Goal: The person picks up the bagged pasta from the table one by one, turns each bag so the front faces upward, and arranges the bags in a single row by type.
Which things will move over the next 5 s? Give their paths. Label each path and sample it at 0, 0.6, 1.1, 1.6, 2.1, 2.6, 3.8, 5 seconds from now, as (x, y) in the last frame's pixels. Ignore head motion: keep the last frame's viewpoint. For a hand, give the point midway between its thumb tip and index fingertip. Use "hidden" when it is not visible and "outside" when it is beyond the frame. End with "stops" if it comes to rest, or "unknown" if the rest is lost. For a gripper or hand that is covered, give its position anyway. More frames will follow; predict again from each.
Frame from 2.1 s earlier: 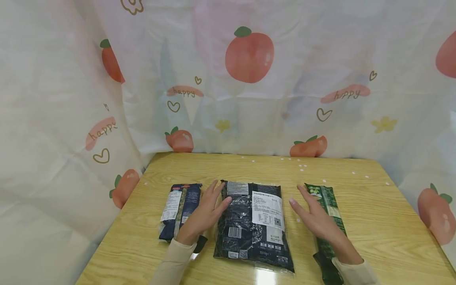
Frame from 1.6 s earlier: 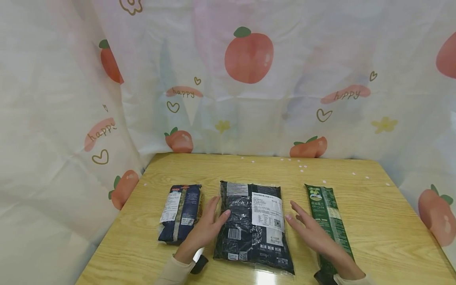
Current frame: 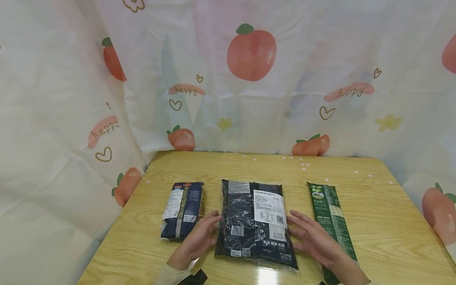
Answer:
large black bag of penne pasta: (254, 223) (255, 224) (255, 224) (256, 223) (257, 223) (256, 222) (255, 221) (276, 218)
left hand: (227, 213) (230, 216) (231, 217) (231, 218) (233, 221) (233, 221) (235, 220) (259, 223)
right hand: (299, 213) (299, 213) (300, 212) (300, 209) (301, 209) (296, 218) (293, 217) (311, 210)

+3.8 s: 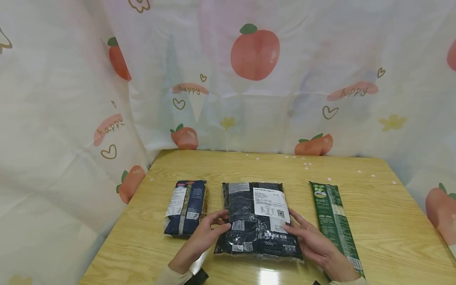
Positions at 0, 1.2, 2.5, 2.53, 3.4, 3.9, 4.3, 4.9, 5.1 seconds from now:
large black bag of penne pasta: (257, 219) (278, 216) (295, 206) (295, 206) (264, 206) (255, 211) (252, 212) stops
left hand: (238, 217) (261, 220) (282, 217) (282, 217) (259, 215) (250, 210) (249, 212) stops
right hand: (295, 215) (313, 208) (322, 197) (321, 196) (269, 197) (255, 208) (249, 211) stops

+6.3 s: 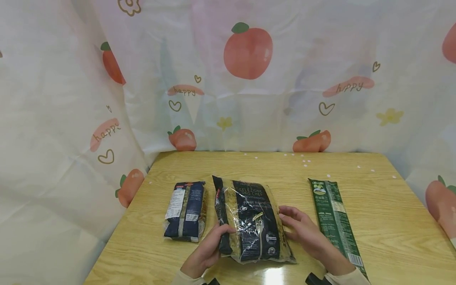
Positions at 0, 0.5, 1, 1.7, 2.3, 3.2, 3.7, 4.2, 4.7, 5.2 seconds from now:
large black bag of penne pasta: (251, 219) (250, 219) (250, 221) (250, 221) (249, 222) (256, 218) (260, 215) (262, 209) (262, 202) (261, 196)
left hand: (244, 222) (242, 226) (240, 225) (237, 226) (236, 230) (237, 224) (242, 218) (246, 212) (245, 206) (243, 199)
right hand: (286, 210) (287, 210) (278, 211) (282, 210) (279, 209) (290, 210) (294, 210) (297, 206) (296, 200) (294, 193)

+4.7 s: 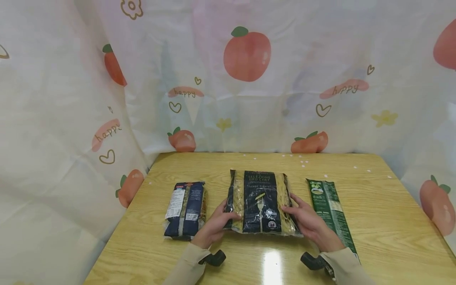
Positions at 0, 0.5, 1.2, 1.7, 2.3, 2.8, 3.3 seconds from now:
large black bag of penne pasta: (261, 202) (260, 196) (259, 190) stops
left hand: (244, 206) (242, 199) (243, 193) (243, 193) (240, 190) (243, 186) (274, 200)
right hand: (294, 199) (292, 192) (290, 187) (290, 186) (305, 184) (324, 189) (343, 200)

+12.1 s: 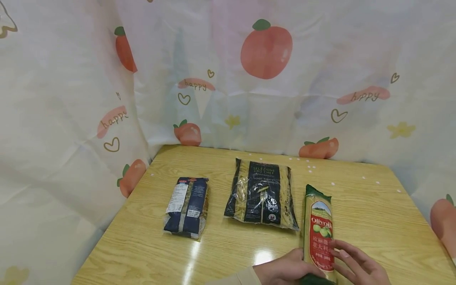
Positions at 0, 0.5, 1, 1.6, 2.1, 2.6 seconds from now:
right hand: (341, 239) (350, 240) (345, 248) (343, 248) (345, 248) (348, 242)

